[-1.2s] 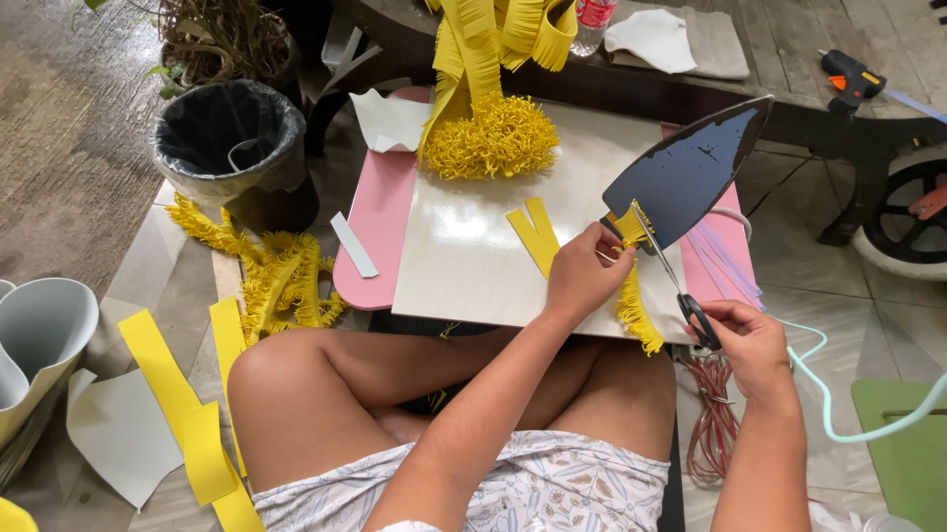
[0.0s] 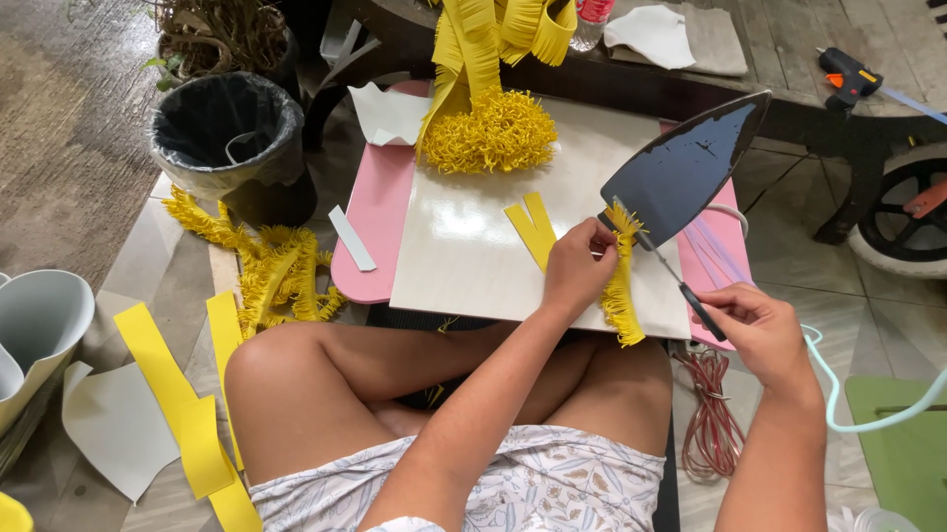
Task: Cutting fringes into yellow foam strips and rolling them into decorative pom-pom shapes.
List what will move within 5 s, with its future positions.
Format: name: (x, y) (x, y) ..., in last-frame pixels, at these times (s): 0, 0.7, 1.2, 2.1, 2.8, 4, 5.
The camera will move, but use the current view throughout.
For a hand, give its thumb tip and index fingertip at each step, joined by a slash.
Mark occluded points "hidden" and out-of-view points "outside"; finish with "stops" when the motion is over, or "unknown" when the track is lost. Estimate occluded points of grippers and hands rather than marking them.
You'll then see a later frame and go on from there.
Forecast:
black-handled scissors: (675, 276) (663, 271) (664, 269) (672, 267) (673, 273) (543, 333) (543, 333)
short fringed yellow foam strip: (618, 278) (619, 274) (621, 275) (622, 281) (626, 279) (538, 316) (529, 366)
left hand: (610, 252)/(609, 248) (607, 240)/(600, 232) (605, 237)/(600, 233) (612, 238)/(604, 242) (626, 257)/(616, 243) (538, 343)/(526, 336) (525, 303)/(516, 333)
right hand: (707, 315)/(700, 298) (695, 305)/(689, 294) (697, 303)/(694, 296) (706, 303)/(702, 295) (699, 302)/(699, 299) (559, 305)/(549, 247) (528, 275)/(540, 322)

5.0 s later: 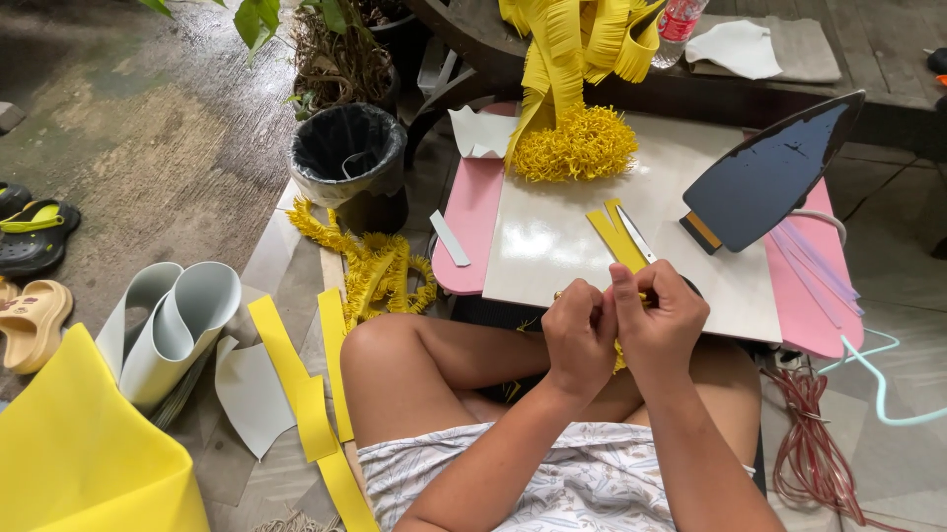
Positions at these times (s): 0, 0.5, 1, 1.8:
left hand: (613, 288)/(604, 316) (627, 289)/(608, 315) (593, 286)/(592, 310) (612, 284)/(606, 312)
right hand: (617, 262)/(627, 307) (643, 272)/(622, 317) (709, 269)/(647, 287) (605, 266)/(623, 310)

